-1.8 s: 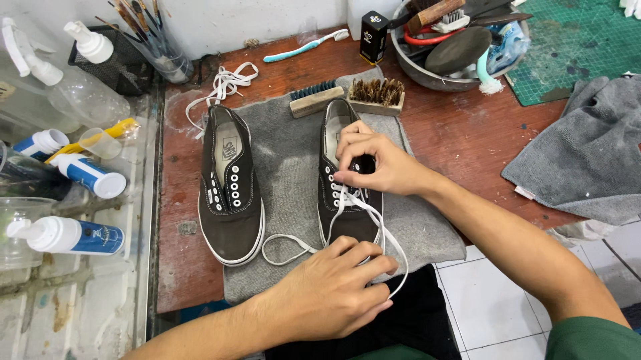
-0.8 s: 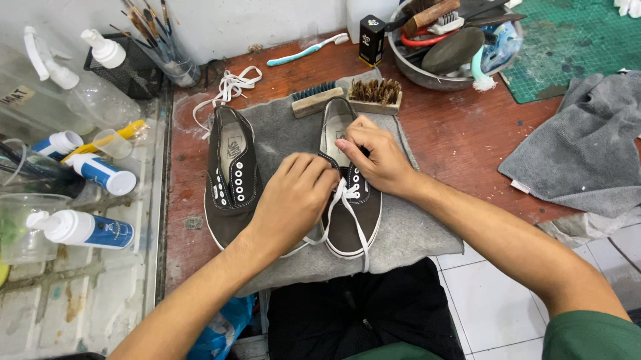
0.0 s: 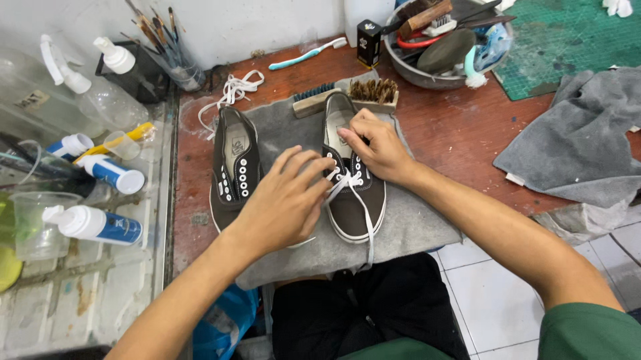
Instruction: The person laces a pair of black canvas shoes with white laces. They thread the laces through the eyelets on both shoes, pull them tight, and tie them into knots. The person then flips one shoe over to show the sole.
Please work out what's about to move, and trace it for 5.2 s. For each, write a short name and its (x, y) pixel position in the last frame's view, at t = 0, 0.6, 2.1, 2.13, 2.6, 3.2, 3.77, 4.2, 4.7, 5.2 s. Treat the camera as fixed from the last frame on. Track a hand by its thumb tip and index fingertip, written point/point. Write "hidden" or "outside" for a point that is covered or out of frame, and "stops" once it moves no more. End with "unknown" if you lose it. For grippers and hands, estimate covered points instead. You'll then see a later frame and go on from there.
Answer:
white shoelace: (349, 188) (332, 199) (334, 170) (315, 164) (280, 143) (316, 157) (316, 140) stops
left hand: (319, 201)/(328, 187) (81, 268)/(79, 265) (277, 169)/(285, 189) (257, 158)/(263, 179) (145, 81)/(140, 70) (282, 115)/(286, 110) (353, 176)/(350, 165) (358, 170)/(350, 170) (356, 177)/(348, 165) (353, 172)/(351, 167)

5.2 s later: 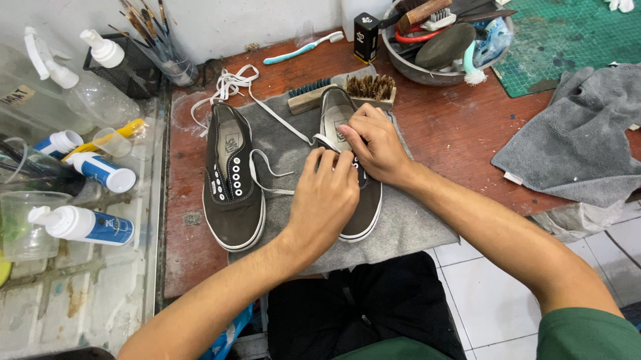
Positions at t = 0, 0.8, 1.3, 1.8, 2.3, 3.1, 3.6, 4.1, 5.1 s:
black canvas shoe: (359, 173) (359, 173) (347, 173) (347, 167) (347, 167) (350, 169) (349, 169) (347, 167) (348, 175)
white shoelace: (309, 142) (312, 142) (334, 150) (336, 155) (340, 164) (353, 190) (351, 193) (351, 187) (348, 193)
left hand: (348, 174)/(345, 168) (355, 190)/(351, 181) (350, 196)/(349, 190) (355, 220)/(364, 209) (365, 270)/(399, 242) (376, 322)/(404, 322) (379, 323)/(379, 323) (377, 244)/(368, 236) (334, 197)/(332, 187)
right hand: (339, 125)/(359, 145) (339, 126)/(358, 145) (339, 127)/(356, 146) (334, 128)/(355, 139) (333, 131)/(353, 143) (339, 132)/(355, 144) (345, 129)/(359, 149) (338, 156)/(335, 174) (322, 160)/(351, 161)

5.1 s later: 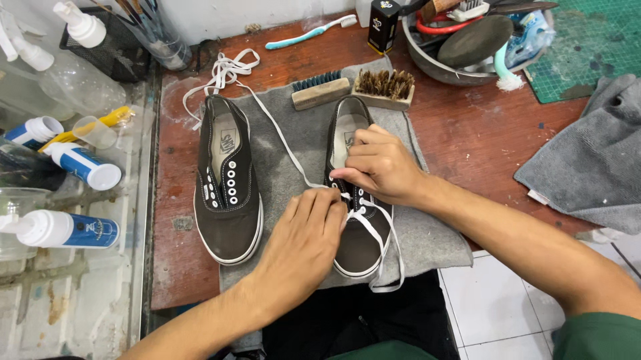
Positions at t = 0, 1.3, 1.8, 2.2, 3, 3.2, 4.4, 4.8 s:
white shoelace: (359, 215) (368, 241) (388, 245) (390, 261) (377, 249) (377, 259) hidden (388, 333)
left hand: (342, 220)/(341, 207) outside (369, 230)/(376, 211) (373, 253)/(392, 249) (364, 239)/(356, 234) outside/(410, 342) unknown
right hand: (331, 174)/(363, 176) (337, 163)/(363, 169) (336, 161)/(366, 174) (337, 158)/(367, 172) (334, 161)/(363, 172) (335, 158)/(362, 167) (335, 150)/(365, 168) (335, 156)/(361, 167)

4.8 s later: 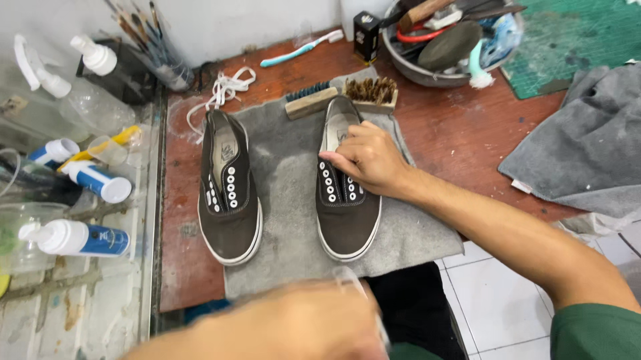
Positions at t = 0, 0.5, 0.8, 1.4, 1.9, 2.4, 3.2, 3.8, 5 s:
black canvas shoe: (347, 182) (348, 181) (348, 180) (347, 182) (313, 119) (297, 93) (298, 103) (292, 124) (296, 136)
white shoelace: (361, 295) (274, 191) (240, 151) (191, 93) stops
right hand: (323, 156)/(349, 165) (325, 155)/(349, 163) (329, 145)/(354, 163) (339, 135)/(359, 149) (393, 141)/(354, 93) (366, 124)/(349, 102) (366, 112)/(356, 107) (369, 120)/(360, 110) (360, 136)/(365, 93)

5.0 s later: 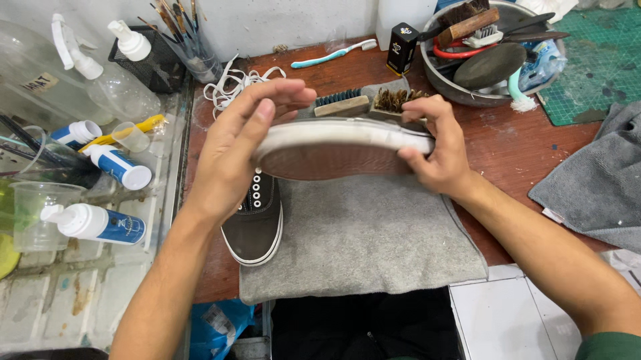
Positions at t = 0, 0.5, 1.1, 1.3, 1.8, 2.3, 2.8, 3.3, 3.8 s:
black canvas shoe: (340, 146) (337, 139) (346, 141) (346, 141) (344, 140) (362, 127) (413, 137) (522, 155) (516, 179)
left hand: (270, 107)/(300, 88) (251, 98)/(274, 64) (279, 115)/(294, 77) (281, 113)/(295, 78) (255, 98)/(282, 61) (281, 172)/(261, 164) (272, 164)/(262, 160) (277, 161)/(261, 162) (287, 170)/(263, 163)
right hand: (402, 151)/(408, 107) (399, 128)/(396, 116) (401, 131)/(398, 120) (400, 131)/(397, 122) (406, 124)/(403, 124) (436, 100)/(426, 110) (464, 127)/(484, 137) (576, 155)/(599, 168) (539, 154)/(552, 162)

